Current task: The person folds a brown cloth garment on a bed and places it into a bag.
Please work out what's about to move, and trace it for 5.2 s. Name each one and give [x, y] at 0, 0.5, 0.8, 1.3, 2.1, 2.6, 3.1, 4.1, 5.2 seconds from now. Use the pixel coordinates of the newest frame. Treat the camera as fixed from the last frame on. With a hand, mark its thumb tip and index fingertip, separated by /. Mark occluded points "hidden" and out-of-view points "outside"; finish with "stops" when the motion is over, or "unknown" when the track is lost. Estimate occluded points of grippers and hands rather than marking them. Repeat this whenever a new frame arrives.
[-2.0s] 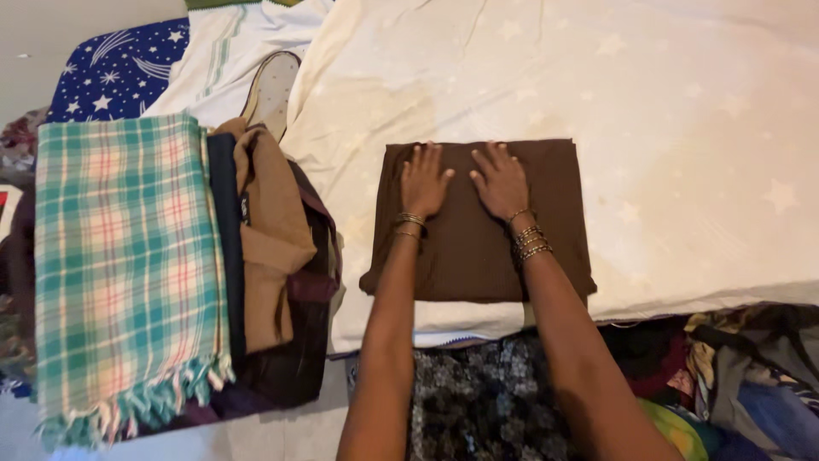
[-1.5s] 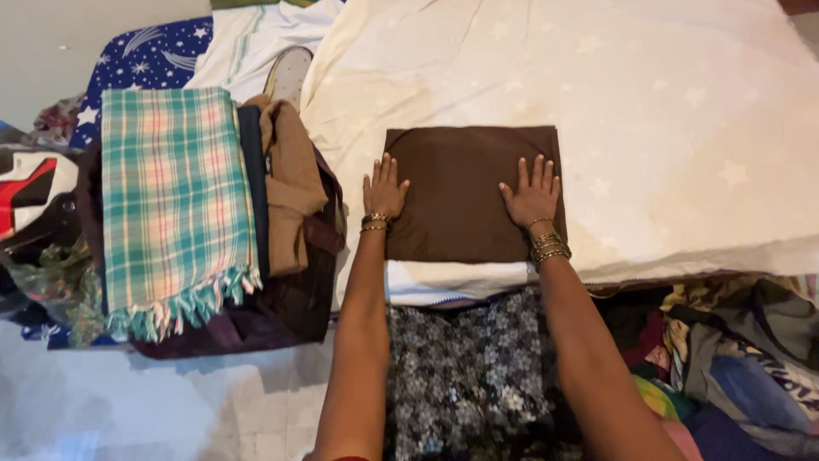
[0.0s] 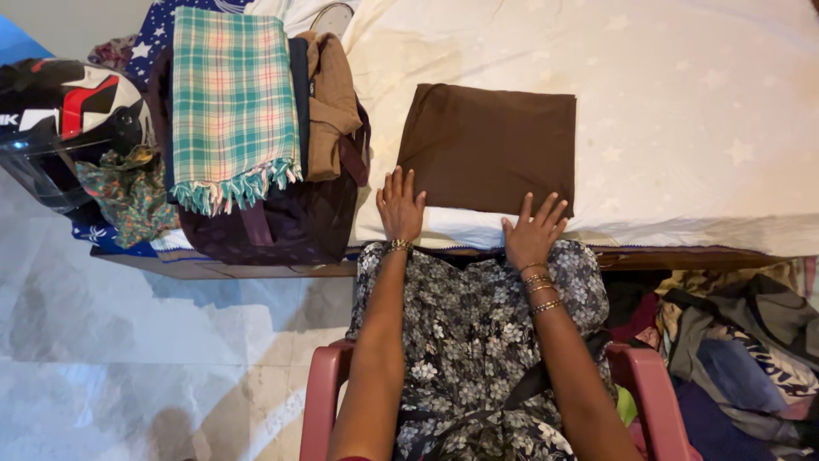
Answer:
left hand: [423, 194]/[409, 170] [427, 201]/[410, 173] [430, 203]/[409, 173] [426, 203]/[408, 176] [404, 199]/[404, 194] [411, 199]/[399, 185] [413, 198]/[399, 180] [399, 229]/[398, 202] [522, 194]/[528, 196]
right hand: [502, 219]/[529, 193] [494, 224]/[512, 195] [520, 220]/[537, 200] [578, 212]/[578, 208] [563, 218]/[566, 216] [549, 210]/[571, 194] [523, 201]/[533, 183] [532, 219]/[536, 192] [553, 206]/[554, 182]

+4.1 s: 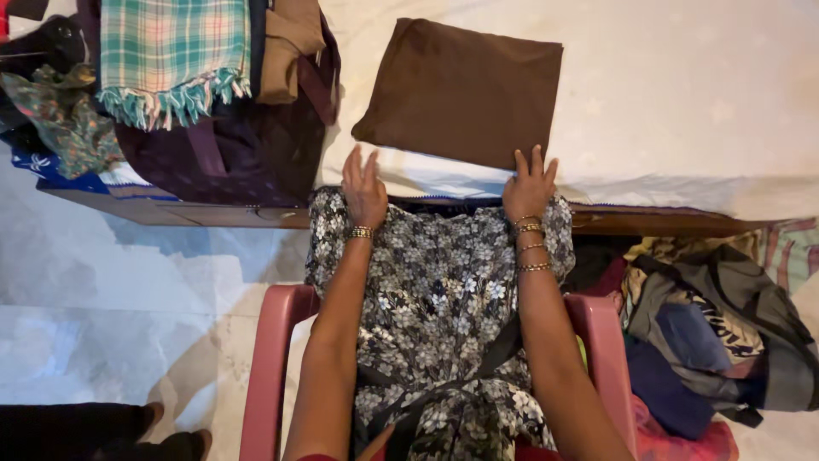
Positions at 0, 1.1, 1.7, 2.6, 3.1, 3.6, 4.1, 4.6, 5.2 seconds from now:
brown folded garment: [461, 95] [462, 84] [460, 83] [459, 86] [456, 85] [460, 90] [467, 112] [489, 30] [491, 45]
left hand: [378, 184]/[377, 155] [505, 155]/[511, 158] [516, 166]/[520, 167] [512, 146]/[503, 152] [468, 143]/[478, 145] [392, 118]/[383, 126] [365, 89]/[337, 79] outside outside
right hand: [513, 181]/[519, 154] [534, 168]/[536, 143] [537, 159]/[538, 138] [527, 150]/[545, 112] [529, 140]/[529, 127] [546, 142]/[546, 125] [625, 113]/[617, 105] outside outside

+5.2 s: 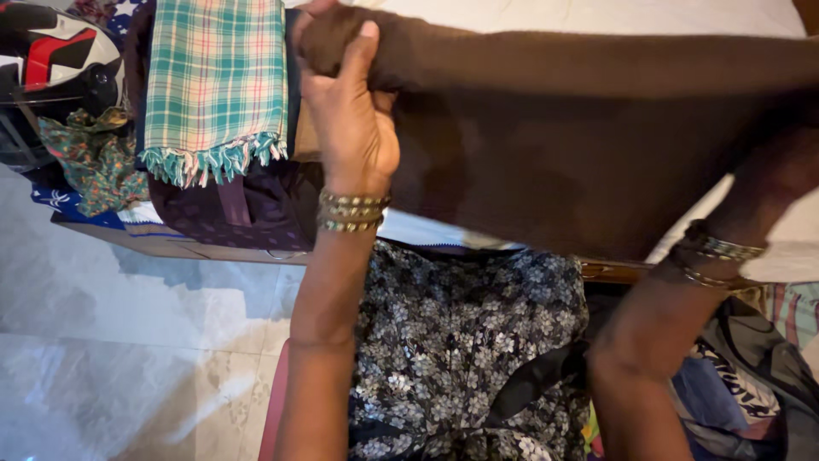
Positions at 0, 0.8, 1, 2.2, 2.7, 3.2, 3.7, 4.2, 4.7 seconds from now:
brown folded garment: [563, 131] [519, 101] [518, 115] [514, 146] [511, 148] [506, 197] [511, 178] [502, 185] [502, 185]
left hand: [372, 34]/[330, 4] [424, 32]/[408, 24] [430, 58]/[414, 47] [434, 182]/[413, 166] [446, 182]/[433, 170] [415, 201]/[412, 190] [426, 99]/[406, 83] [503, 231]/[505, 200] [509, 233]/[517, 204]
right hand: [770, 48]/[780, 38] [662, 44]/[660, 25] [639, 65]/[638, 51] [597, 199]/[596, 177] [570, 210]/[587, 179] [608, 220]/[610, 206] [620, 124]/[678, 97] [607, 229]/[607, 236] [498, 213]/[514, 191]

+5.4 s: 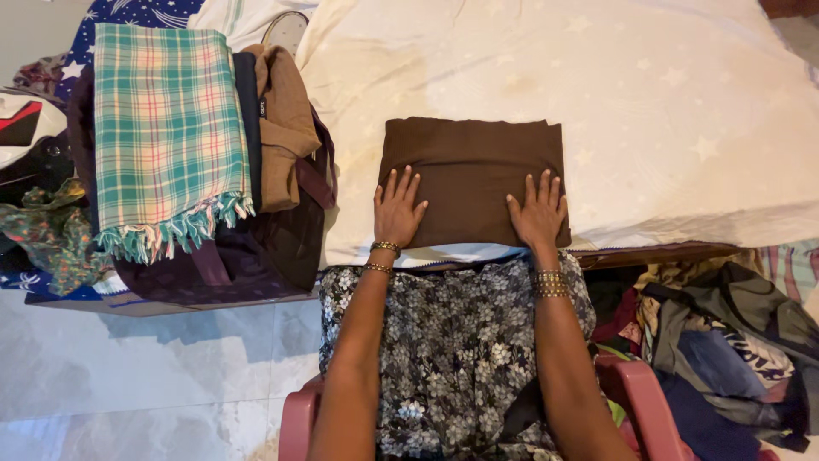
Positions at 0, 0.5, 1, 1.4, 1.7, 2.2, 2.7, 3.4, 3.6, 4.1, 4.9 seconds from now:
right hand: [508, 197]/[531, 175] [441, 187]/[448, 160] [501, 165]/[516, 143] [512, 170]/[524, 152] [476, 198]/[481, 177] [533, 171]/[552, 154] [534, 170]/[534, 162] [535, 156]/[546, 153] [551, 151]/[564, 149] [539, 144]/[560, 140] [558, 135]/[561, 135]

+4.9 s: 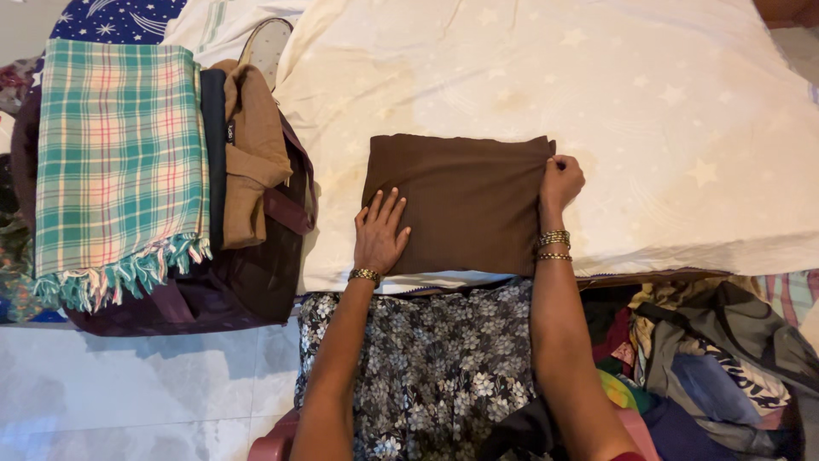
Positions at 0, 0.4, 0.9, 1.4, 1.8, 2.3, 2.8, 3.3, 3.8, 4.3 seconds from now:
left hand: [407, 230]/[402, 199] [421, 231]/[411, 204] [497, 274]/[500, 230] [496, 283]/[504, 242] [497, 275]/[504, 243] [492, 272]/[496, 238] [491, 277]/[492, 239] [489, 271]/[485, 237] [489, 269]/[499, 230] [488, 268]/[498, 232]
right hand: [550, 159]/[553, 159] [547, 161]/[551, 162] [523, 189]/[544, 160] [543, 188]/[553, 159] [552, 176]/[548, 163] [447, 212]/[438, 195] [443, 189]/[442, 161] [467, 200]/[471, 176] [498, 184]/[506, 162] [506, 164]/[518, 142]

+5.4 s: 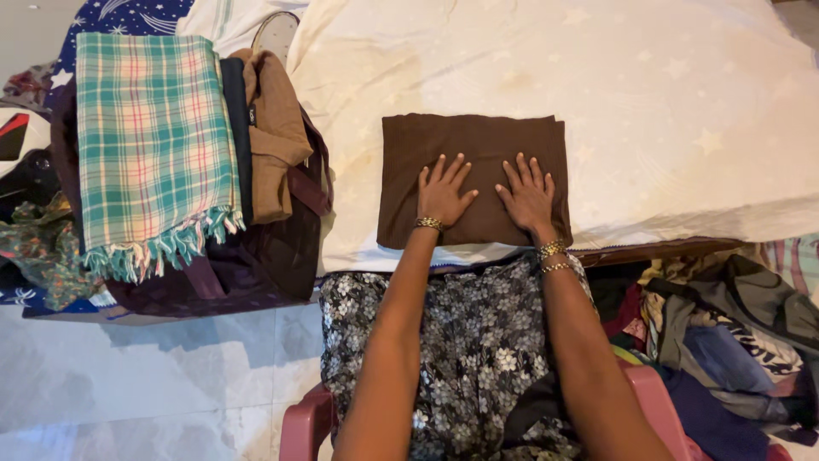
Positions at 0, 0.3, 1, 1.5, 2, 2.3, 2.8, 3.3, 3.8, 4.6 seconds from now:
left hand: [475, 194]/[467, 166] [455, 166]/[448, 140] [410, 126]/[407, 108] [410, 176]/[400, 146] [412, 211]/[390, 176] [414, 195]/[390, 168] [433, 203]/[427, 175] stops
right hand: [497, 189]/[506, 163] [496, 189]/[506, 161] [496, 187]/[507, 157] [495, 188]/[507, 160] [496, 190]/[507, 162] [496, 188]/[508, 161] [498, 190]/[509, 161] [499, 189]/[508, 162] [433, 205]/[434, 171] [575, 190]/[590, 187]

